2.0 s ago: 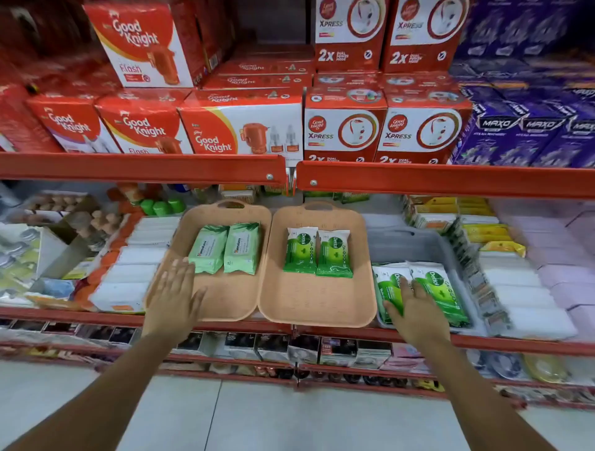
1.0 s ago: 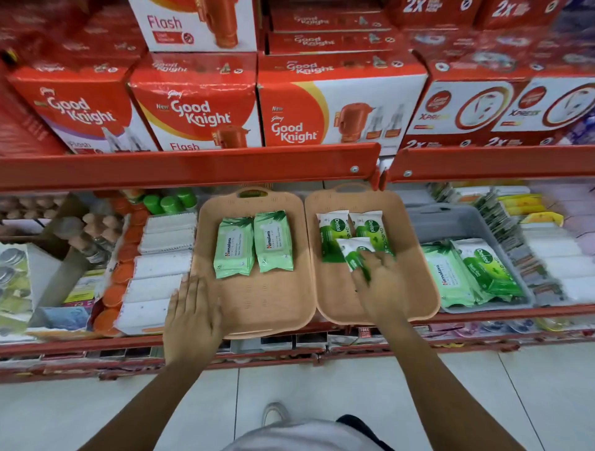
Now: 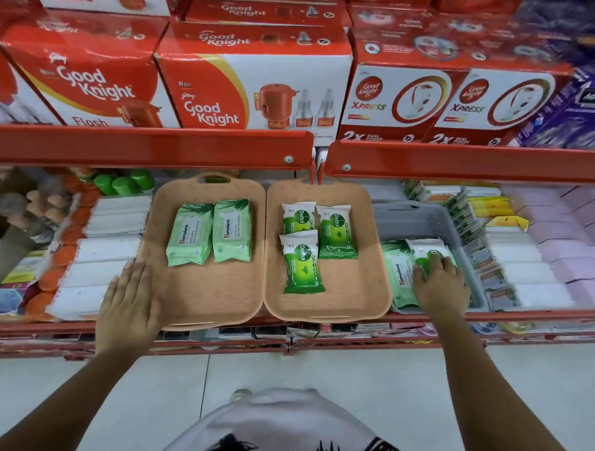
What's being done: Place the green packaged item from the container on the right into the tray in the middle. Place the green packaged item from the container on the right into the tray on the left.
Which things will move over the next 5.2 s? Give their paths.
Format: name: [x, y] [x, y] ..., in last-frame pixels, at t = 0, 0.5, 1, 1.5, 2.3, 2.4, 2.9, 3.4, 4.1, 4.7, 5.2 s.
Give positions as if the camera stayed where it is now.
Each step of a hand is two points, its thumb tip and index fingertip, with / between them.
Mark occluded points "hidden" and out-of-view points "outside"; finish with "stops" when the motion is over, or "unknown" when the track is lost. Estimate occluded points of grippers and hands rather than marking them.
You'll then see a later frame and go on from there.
green and white Dettol wipes pack: [434, 265] [385, 236] [335, 268] stops
light green Himalaya wipes pack: [401, 272] [401, 272] [401, 272] [401, 270] [389, 241] [346, 234] [182, 245] [193, 275] stops
light green Himalaya wipes pack: hidden [442, 272] [442, 272] [442, 272] [442, 272] [442, 272] [442, 272] [442, 272] [435, 268] [413, 257] [241, 233]
right hand: [418, 267]/[439, 255] [375, 247]/[388, 226] [361, 256]/[371, 242] [387, 276]/[401, 253] [383, 249]/[397, 223] [341, 243]/[351, 213] [185, 261]/[187, 237] [230, 261]/[237, 229] [416, 277]/[436, 262] [404, 267]/[425, 247] [239, 254]/[247, 225]

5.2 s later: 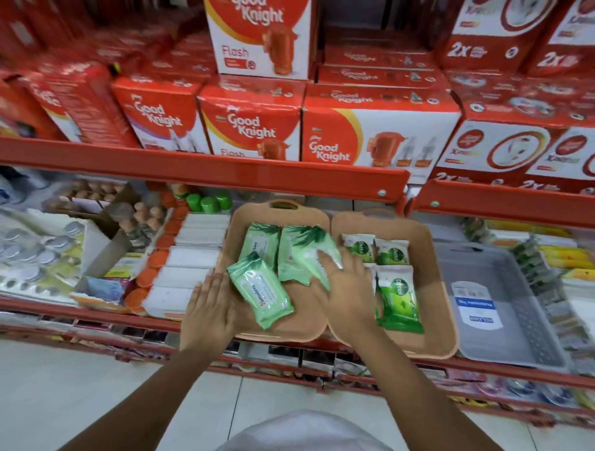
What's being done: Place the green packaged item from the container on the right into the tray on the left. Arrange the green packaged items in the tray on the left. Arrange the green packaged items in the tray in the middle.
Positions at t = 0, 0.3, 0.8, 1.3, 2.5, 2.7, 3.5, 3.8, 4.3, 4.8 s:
light green Himalaya wipes pack: [260, 290] [260, 290] [264, 291] [253, 291] [249, 285] [250, 288] [248, 297] stops
light green Himalaya wipes pack: [314, 256] [288, 266] [293, 275] [292, 293] [291, 293] [289, 293] [291, 300] [291, 301] [291, 296] [295, 297]
light green Himalaya wipes pack: [292, 255] [292, 255] [292, 255] [292, 255] [292, 255] [292, 255] [292, 255] [292, 255] [296, 240] [297, 240]
left hand: [230, 305]/[222, 282] [244, 300]/[225, 271] [282, 305]/[253, 254] [286, 295]/[290, 248] [283, 288]/[274, 261] [270, 285]/[255, 257] [263, 287]/[254, 272] [261, 293]/[256, 269] [265, 295]/[259, 270] [309, 285]/[302, 262]
right hand: [314, 275]/[321, 249] [280, 275]/[288, 254] [297, 284]/[275, 246] [308, 277]/[315, 261] [299, 299]/[300, 271] [274, 290]/[284, 258] [272, 296]/[286, 271] [273, 299]/[287, 276] [275, 297]/[288, 272] [325, 285]/[327, 266]

